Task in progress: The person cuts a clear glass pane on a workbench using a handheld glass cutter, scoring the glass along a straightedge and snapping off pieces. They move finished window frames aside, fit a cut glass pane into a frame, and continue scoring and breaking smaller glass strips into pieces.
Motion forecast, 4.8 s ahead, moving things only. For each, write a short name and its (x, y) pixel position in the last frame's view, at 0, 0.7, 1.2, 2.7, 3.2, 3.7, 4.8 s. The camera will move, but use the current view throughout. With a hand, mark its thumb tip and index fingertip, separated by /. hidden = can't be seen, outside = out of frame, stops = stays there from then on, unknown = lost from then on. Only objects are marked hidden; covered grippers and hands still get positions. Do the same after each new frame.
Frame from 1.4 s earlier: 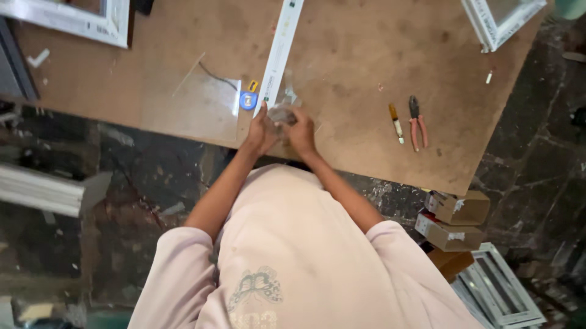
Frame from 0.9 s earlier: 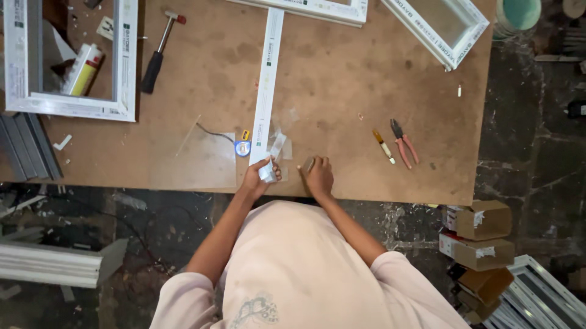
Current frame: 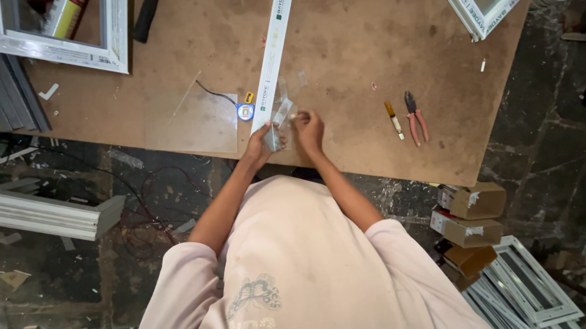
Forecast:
stack of small glass strips: (272, 139) (261, 149) (261, 142) (278, 149) (280, 137) (274, 128) (279, 133)
small clear glass strip: hidden hidden hidden (298, 159) (299, 141) (308, 125) hidden
left hand: (269, 121)/(279, 125) (261, 133)/(266, 134) (257, 123)/(268, 128) (281, 132)/(290, 134) (287, 127)/(291, 125) (282, 130)/(285, 112) (279, 116)/(281, 107)
right hand: (287, 117)/(297, 110) (275, 115)/(295, 105) (287, 114)/(293, 114) (291, 153)/(286, 132) (296, 135)/(295, 129) (305, 129)/(304, 126) (288, 147)/(286, 126)

